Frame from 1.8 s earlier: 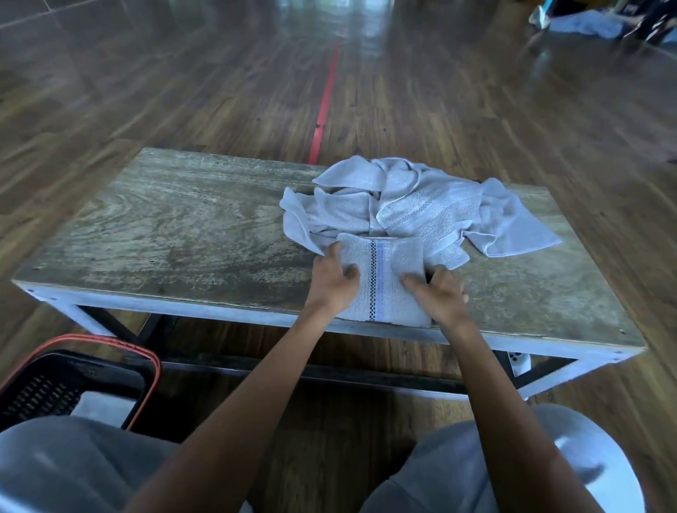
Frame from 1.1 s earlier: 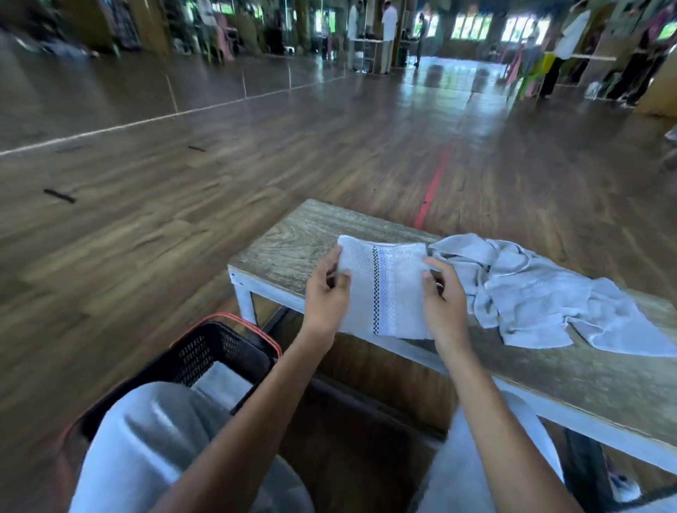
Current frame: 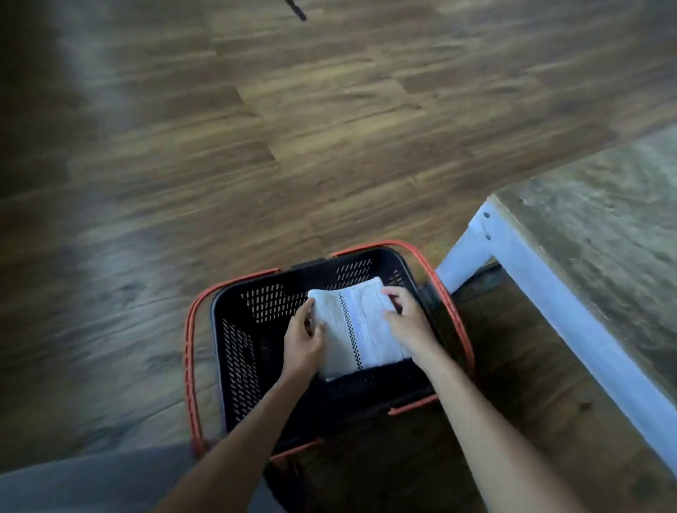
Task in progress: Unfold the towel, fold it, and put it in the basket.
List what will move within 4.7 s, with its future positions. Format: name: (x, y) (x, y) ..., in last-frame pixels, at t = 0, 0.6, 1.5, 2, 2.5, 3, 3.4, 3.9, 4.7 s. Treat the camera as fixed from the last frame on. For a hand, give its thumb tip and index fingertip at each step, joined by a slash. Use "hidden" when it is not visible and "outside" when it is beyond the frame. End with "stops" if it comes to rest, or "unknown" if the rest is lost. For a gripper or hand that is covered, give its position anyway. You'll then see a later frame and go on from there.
left hand: (324, 321)/(312, 301) (321, 327)/(310, 308) (337, 324)/(327, 307) (586, 316)/(554, 255) unknown
right hand: (392, 313)/(380, 289) (377, 315)/(369, 297) (384, 328)/(372, 306) outside unknown

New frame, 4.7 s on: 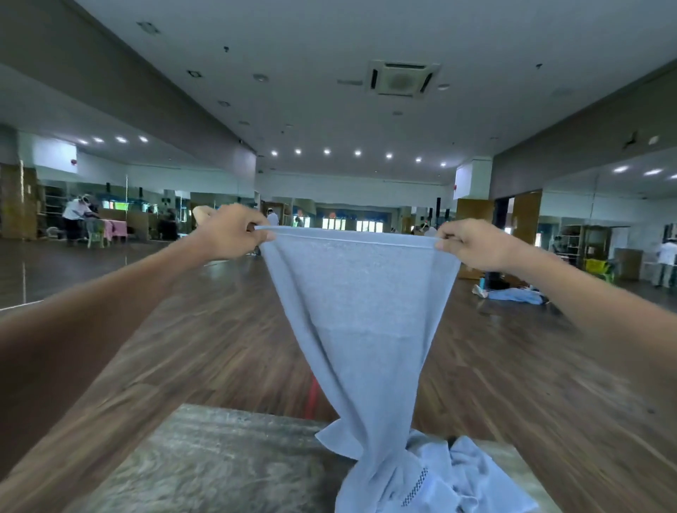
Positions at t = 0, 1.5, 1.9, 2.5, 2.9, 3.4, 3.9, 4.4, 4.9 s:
white towel with checkered stripe: (368, 360) (366, 387) (364, 373) (359, 398) (355, 409) (344, 500) outside outside outside
left hand: (271, 229)/(257, 237) (277, 230)/(273, 231) (275, 204)/(277, 206) (275, 246)/(274, 245) (288, 258)/(288, 257) (274, 403)/(274, 399) outside outside outside
right hand: (436, 241)/(444, 253) (463, 240)/(467, 241) (478, 206)/(468, 210) (455, 250)/(452, 253) (428, 263)/(425, 266) (420, 409)/(413, 415) outside outside outside

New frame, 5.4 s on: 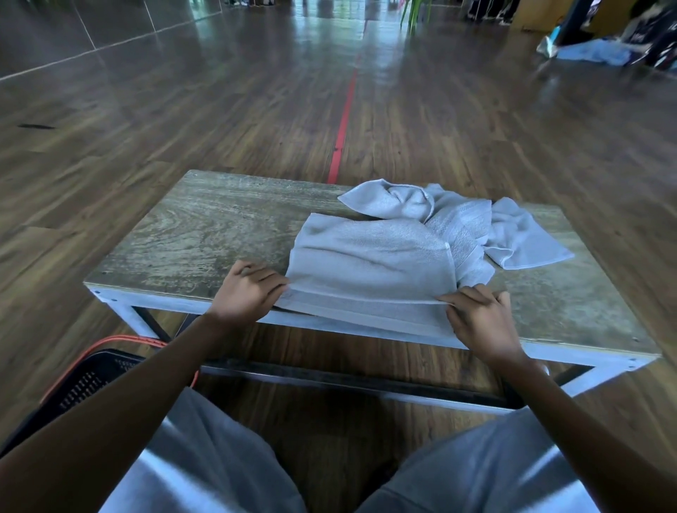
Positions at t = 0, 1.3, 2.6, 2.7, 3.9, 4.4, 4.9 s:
white towel with checkered stripe: (370, 271) (384, 225) (393, 230) (389, 199) (357, 271) (358, 265) (358, 265)
left hand: (283, 281)/(280, 283) (254, 131)/(259, 140) (241, 51)/(245, 59) (241, 41)/(248, 45) (274, 248)/(281, 246) (289, 230)/(291, 231) (295, 224)/(297, 225)
right hand: (452, 305)/(443, 302) (525, 185)/(528, 182) (605, 59)/(583, 70) (579, 58)/(562, 68) (435, 256)/(435, 255) (422, 237)/(421, 236) (428, 239)/(425, 238)

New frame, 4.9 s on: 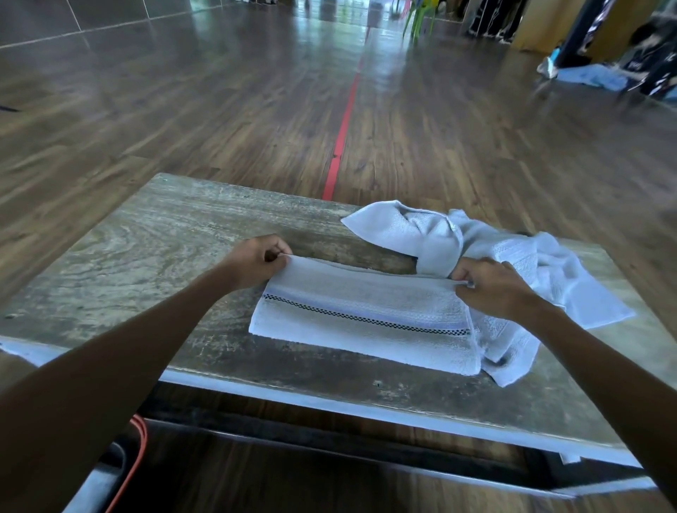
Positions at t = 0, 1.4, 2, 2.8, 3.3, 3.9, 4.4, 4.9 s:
white towel with checkered stripe: (366, 314) (465, 322) (405, 433) (363, 345) (360, 342) (353, 335) (345, 336) (333, 333)
left hand: (286, 256)/(289, 257) (234, 221)/(241, 215) (214, 370)/(222, 341) (231, 378)/(236, 368) (238, 364)/(238, 358) (331, 329)/(326, 292) (266, 347)/(260, 317) (237, 338)/(235, 338)
right hand: (458, 285)/(453, 284) outside (589, 368)/(584, 362) (479, 414)/(478, 402) (460, 397)/(465, 402) (364, 341)/(375, 301) (401, 341)/(440, 303) (285, 272)/(273, 264)

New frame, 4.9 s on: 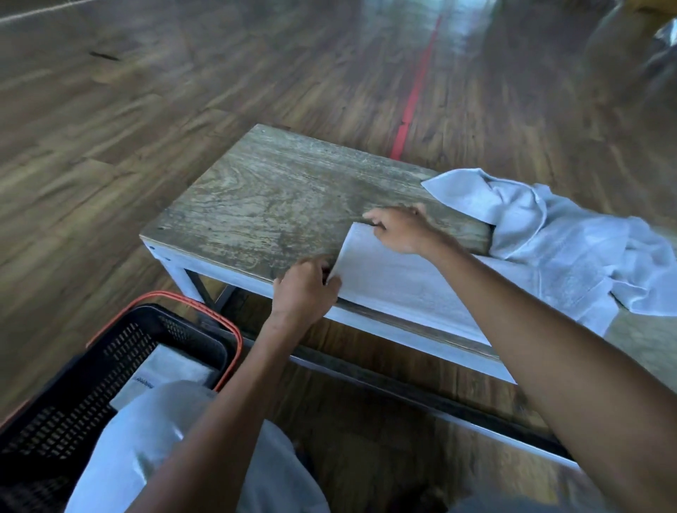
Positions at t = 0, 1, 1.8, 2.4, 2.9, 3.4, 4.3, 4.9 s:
white towel with checkered stripe: (415, 280) (389, 262) (415, 277) (416, 284) (424, 290) (443, 299) (440, 289) (442, 293)
left hand: (336, 269)/(331, 270) (340, 230)/(336, 227) (449, 332)/(456, 324) (406, 293)/(400, 261) (406, 276)/(403, 259) (444, 287)/(431, 255) (411, 309)/(396, 284) (426, 324)/(413, 327)
right hand: (376, 222)/(363, 215) (396, 179)/(388, 175) (461, 255)/(463, 254) (428, 274)/(439, 245) (461, 293)/(444, 275) (468, 295)/(475, 266) (445, 288)/(461, 256) (422, 292)/(434, 259)

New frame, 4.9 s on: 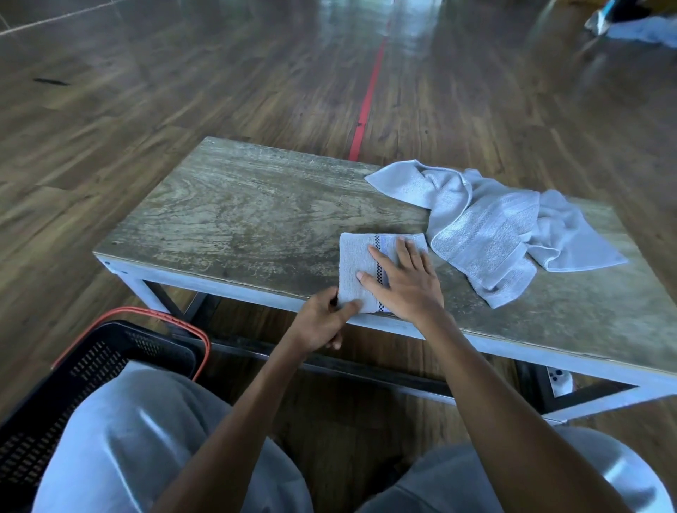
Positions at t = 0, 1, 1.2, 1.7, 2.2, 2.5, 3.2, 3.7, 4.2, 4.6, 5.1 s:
white towel with checkered stripe: (381, 273) (381, 272) (389, 272) (389, 271) (388, 272) (387, 272) (388, 273) (383, 268) (385, 268) (385, 272) (369, 251)
left hand: (363, 300)/(355, 306) (344, 291)/(337, 304) (339, 251)/(333, 262) (400, 279)/(392, 249) (399, 278)/(390, 248) (395, 275)/(385, 247) (383, 270)/(372, 242) (369, 265)/(356, 235) (355, 248)/(336, 229) (353, 263)/(353, 268) (322, 225)/(314, 198)
right hand: (361, 273)/(372, 243) (362, 271)/(374, 242) (416, 245)/(415, 231) (427, 291)/(424, 294) (422, 291)/(423, 304) (420, 285)/(436, 319) (437, 290)/(451, 310) (392, 262)/(414, 234) (417, 258)/(436, 268) (408, 263)/(425, 266) (413, 220)/(411, 203)

